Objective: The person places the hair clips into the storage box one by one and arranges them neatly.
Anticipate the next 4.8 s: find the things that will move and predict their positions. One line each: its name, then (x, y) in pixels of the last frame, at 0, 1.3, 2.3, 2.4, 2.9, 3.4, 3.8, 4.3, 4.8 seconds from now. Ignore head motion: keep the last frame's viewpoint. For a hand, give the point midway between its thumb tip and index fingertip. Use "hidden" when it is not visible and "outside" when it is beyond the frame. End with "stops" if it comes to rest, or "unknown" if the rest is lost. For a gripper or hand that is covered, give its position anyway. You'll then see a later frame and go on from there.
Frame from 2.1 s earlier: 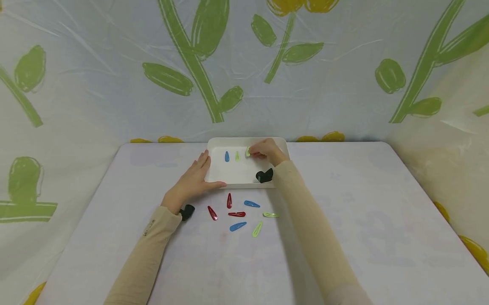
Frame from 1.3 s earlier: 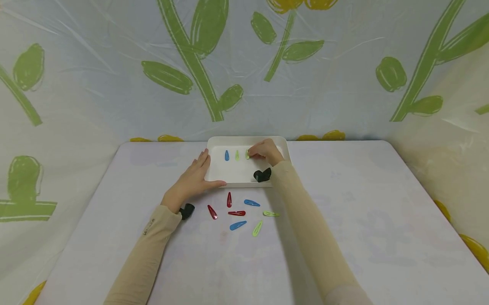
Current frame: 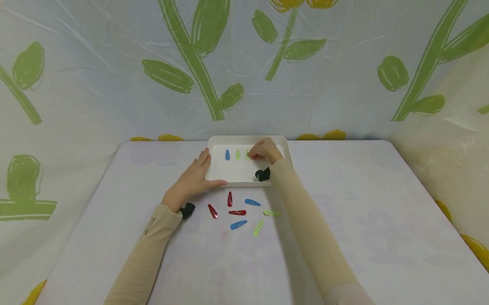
right hand: (250, 154) (251, 150) (255, 157) (256, 160) (258, 179) (268, 199) (271, 208) (271, 212) (271, 215)

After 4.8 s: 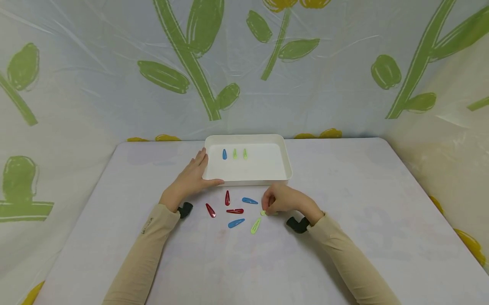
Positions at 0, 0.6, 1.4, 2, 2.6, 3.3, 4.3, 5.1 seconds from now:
light green hair clip: (266, 212) (264, 212) hidden hidden (278, 212) (271, 205) (265, 184) (257, 155)
right hand: (268, 213) (267, 212) (270, 215) (274, 215) (277, 209) (271, 204) (266, 183) (257, 154)

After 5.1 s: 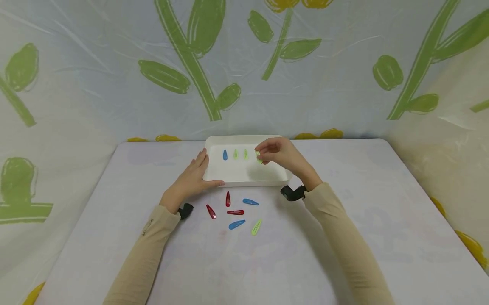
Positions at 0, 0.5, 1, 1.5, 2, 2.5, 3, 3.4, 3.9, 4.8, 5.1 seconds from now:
light green hair clip: (258, 156) (256, 142) (255, 139) (255, 145) (254, 152) stops
right hand: (258, 155) (258, 141) (258, 137) (257, 143) (256, 150) (257, 153) (257, 153) (258, 154) (258, 153) (260, 145) (259, 145)

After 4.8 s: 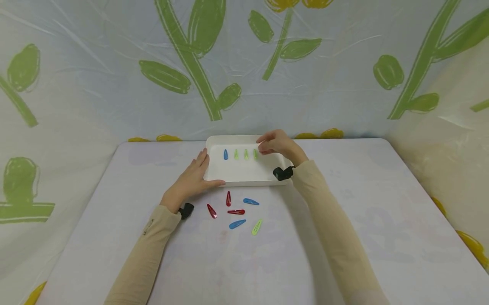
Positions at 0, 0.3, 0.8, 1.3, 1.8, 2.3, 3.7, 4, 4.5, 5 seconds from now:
blue hair clip: (251, 202) (251, 202) (251, 202) (251, 202) (251, 202) (247, 202) (247, 197) (252, 190) (261, 179) (256, 171)
right hand: (260, 145) (260, 144) (259, 157) (253, 185) (251, 199) (249, 203) (250, 200) (255, 195) (256, 188) (256, 181)

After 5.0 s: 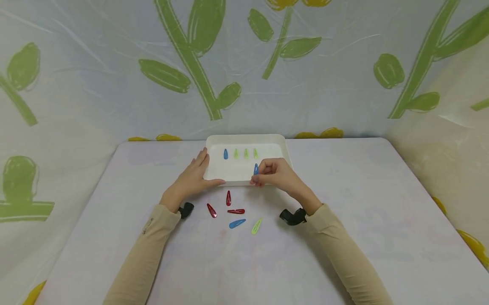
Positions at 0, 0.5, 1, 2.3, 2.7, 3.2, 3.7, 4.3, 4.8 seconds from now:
blue hair clip: (256, 170) (259, 156) (264, 143) (266, 136) (267, 140) (266, 146) (265, 151) stops
right hand: (256, 180) (259, 165) (264, 148) (267, 136) (268, 140) (269, 146) (269, 154) stops

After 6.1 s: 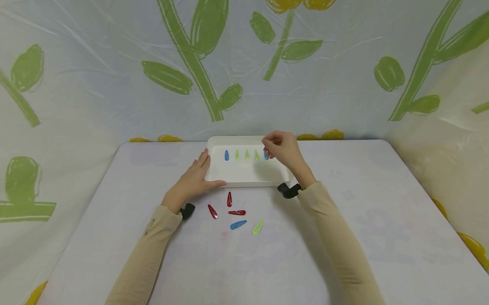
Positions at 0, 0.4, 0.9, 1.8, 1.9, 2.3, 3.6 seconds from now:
right hand: (264, 143) (252, 155) (239, 180) (235, 212) (236, 213) (239, 216) (241, 214)

